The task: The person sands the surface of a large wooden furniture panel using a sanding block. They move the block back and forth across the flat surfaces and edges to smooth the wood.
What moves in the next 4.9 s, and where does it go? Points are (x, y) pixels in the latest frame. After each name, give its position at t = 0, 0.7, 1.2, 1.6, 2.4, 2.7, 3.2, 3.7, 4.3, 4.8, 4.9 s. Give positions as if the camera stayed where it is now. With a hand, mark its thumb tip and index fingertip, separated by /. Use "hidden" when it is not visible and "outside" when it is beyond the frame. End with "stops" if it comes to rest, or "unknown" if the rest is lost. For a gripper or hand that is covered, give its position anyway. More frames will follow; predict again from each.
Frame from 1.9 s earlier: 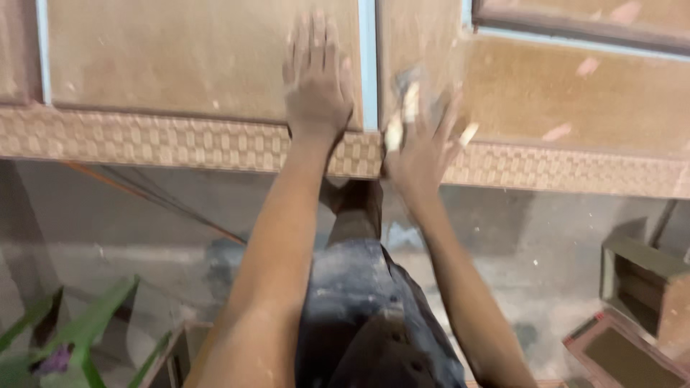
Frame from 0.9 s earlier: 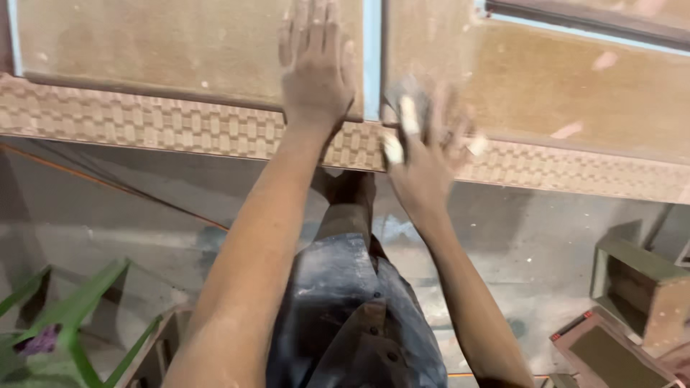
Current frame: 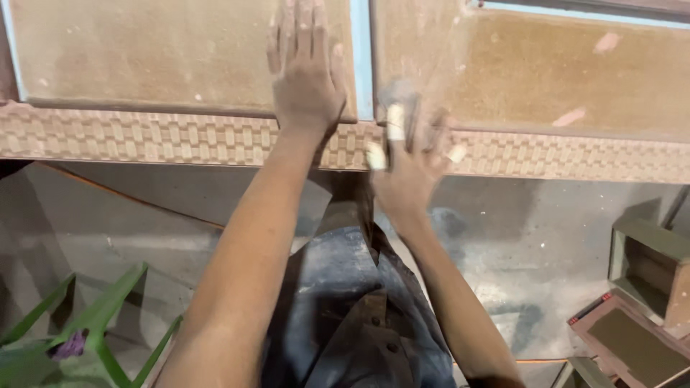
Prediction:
small gray folded sandpaper pad: (401, 102) (392, 99) (389, 106) (418, 87) (408, 98) (405, 108) (389, 88) (384, 94) (366, 103) (483, 91) (406, 93)
left hand: (336, 55)/(317, 12) (333, 48)/(312, 5) (342, 51)/(313, 1) (343, 53)/(311, 2) (345, 49)/outside (344, 44)/outside (340, 45)/outside (337, 46)/outside (331, 43)/outside stops
right hand: (372, 144)/(393, 107) (380, 139)/(396, 100) (377, 142)/(390, 104) (388, 134)/(400, 96) (378, 138)/(393, 103) (384, 138)/(401, 102) (374, 131)/(388, 93) (365, 137)/(381, 98) (347, 138)/(358, 103) (437, 114)/(459, 112) (370, 132)/(404, 98)

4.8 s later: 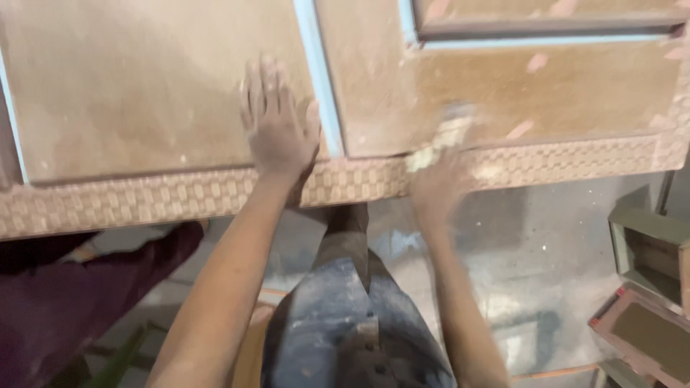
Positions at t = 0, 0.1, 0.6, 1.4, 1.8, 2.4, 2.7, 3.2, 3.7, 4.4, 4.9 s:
small gray folded sandpaper pad: (456, 125) (388, 136) (424, 145) (441, 160) (497, 135) (356, 131) (475, 97) (415, 98) (369, 131) (466, 150) (669, 139)
left hand: (311, 103)/(278, 65) (313, 105)/(282, 66) (312, 106)/(277, 66) (452, 190)/(447, 150) (516, 167)/(514, 148) (412, 144)/(387, 125) (502, 121)/(487, 84) (444, 121)/(423, 96) (402, 145)/(384, 118) (463, 158)/(458, 150) (577, 148)/(567, 127)
right hand: (419, 150)/(439, 145) (362, 173)/(388, 140) (408, 174)/(429, 143) (545, 119)/(557, 93) (566, 97)/(596, 61) (561, 93)/(586, 68) (558, 91)/(584, 61) (554, 88)/(582, 64) (559, 88)/(589, 60) (558, 87)/(590, 60) outside/(680, 133)

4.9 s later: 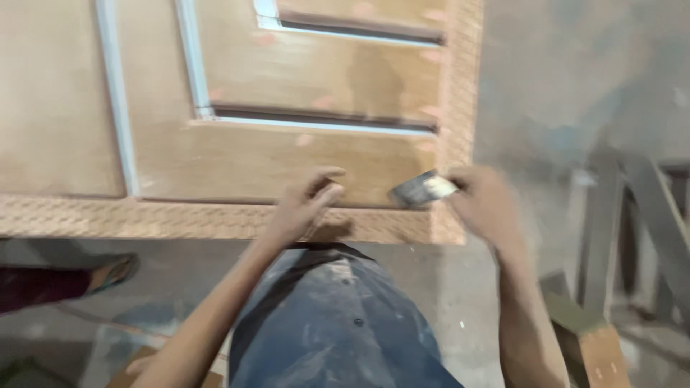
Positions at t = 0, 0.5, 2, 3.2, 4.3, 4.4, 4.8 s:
small gray folded sandpaper pad: (420, 190) (564, 207) (419, 222) (228, 159) (334, 155) hidden hidden
left hand: (339, 192)/(341, 174) (348, 193)/(343, 182) (406, 218)/(405, 220) (266, 174)/(238, 149) (348, 186)/(353, 149) (301, 197)/(310, 159) (363, 200)/(376, 164)
right hand: (432, 188)/(431, 186) (587, 211)/(580, 214) (448, 226)/(445, 237) (435, 204)/(457, 184) (434, 199)/(448, 188) (434, 193)/(455, 181) (435, 198)/(453, 187)

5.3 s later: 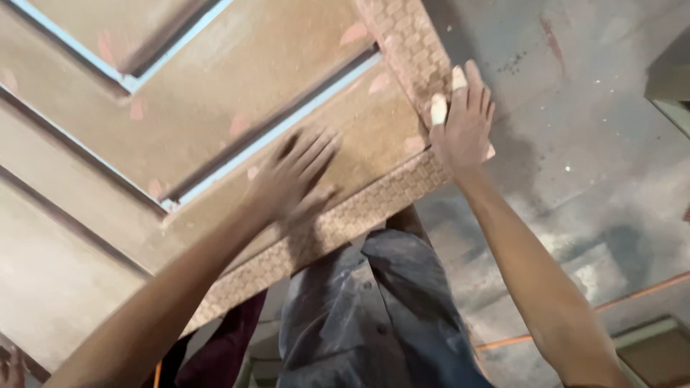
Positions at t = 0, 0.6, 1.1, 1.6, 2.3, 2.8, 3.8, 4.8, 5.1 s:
small gray folded sandpaper pad: hidden hidden hidden hidden (276, 168) (204, 217) hidden (281, 208) (392, 141)
left hand: (334, 195)/(333, 141) (339, 192)/(346, 148) (371, 224)/(382, 157) (384, 214)/(397, 156) (332, 191)/(282, 161) (247, 203)/(191, 216) (345, 192)/(289, 154) (259, 218)/(267, 212) (242, 205)/(245, 182)
right hand: (431, 104)/(458, 71) (457, 95)/(479, 66) (454, 95)/(472, 75) (463, 89)/(467, 74) (434, 73)/(435, 68) (423, 70)/(433, 63) (427, 82)/(445, 73) (302, 201)/(309, 201) (440, 146)/(440, 144)

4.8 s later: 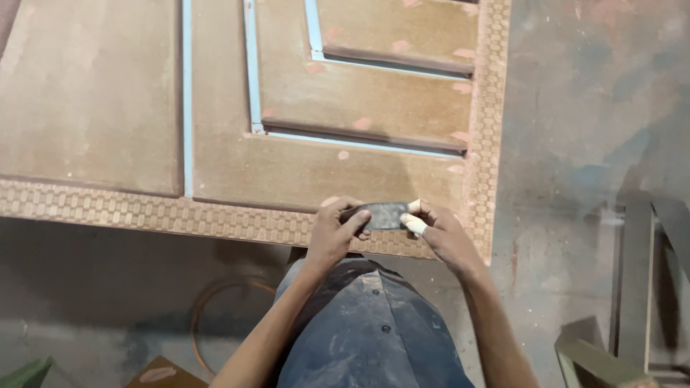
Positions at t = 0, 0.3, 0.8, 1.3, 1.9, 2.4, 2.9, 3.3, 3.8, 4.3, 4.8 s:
small gray folded sandpaper pad: (383, 216) (473, 219) (610, 224) (488, 231) (499, 224) (448, 272) (453, 243) (400, 264) (312, 257) (331, 237) (327, 230)
left hand: (366, 212)/(368, 213) (357, 198)/(361, 188) (386, 194)/(387, 190) (462, 225)/(472, 192) (466, 226)/(468, 223) (418, 213)/(420, 217) (423, 237)/(415, 215) (383, 245)/(382, 248) (301, 236)/(305, 232) (269, 198)/(276, 168) (267, 193)/(276, 162)
right hand: (404, 218)/(402, 223) (511, 232)/(507, 233) (547, 222)/(543, 227) (517, 243)/(525, 249) (524, 257)/(515, 244) (478, 258)/(476, 257) (473, 259)/(464, 264) (421, 276)/(415, 252) (314, 249)/(312, 232) (320, 250)/(324, 225) (318, 244)/(322, 218)

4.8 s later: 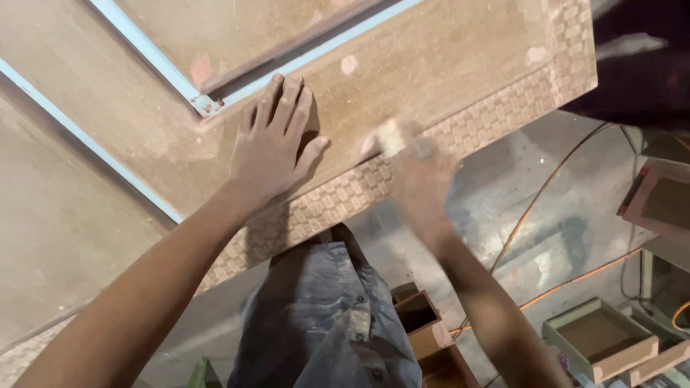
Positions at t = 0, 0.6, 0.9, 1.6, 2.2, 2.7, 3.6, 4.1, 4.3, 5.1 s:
small gray folded sandpaper pad: (408, 144) (386, 157) (376, 162) (375, 163) (392, 159) (439, 136) (390, 162) (420, 135) (370, 179) (396, 55)
left hand: (322, 144)/(304, 92) (322, 146)/(306, 94) (323, 141)/(306, 92) (327, 138)/(310, 87) (318, 145)/(304, 94) (326, 138)/(311, 93) (331, 128)/(315, 82) (329, 121)/(316, 75) (326, 121)/(313, 75) (319, 121)/(306, 78)
right hand: (404, 166)/(395, 133) (390, 179)/(393, 154) (386, 182)/(377, 153) (384, 184)/(372, 154) (398, 171)/(394, 143) (448, 161)/(443, 130) (388, 175)/(391, 148) (413, 160)/(410, 128) (383, 205)/(373, 169) (390, 95)/(388, 73)

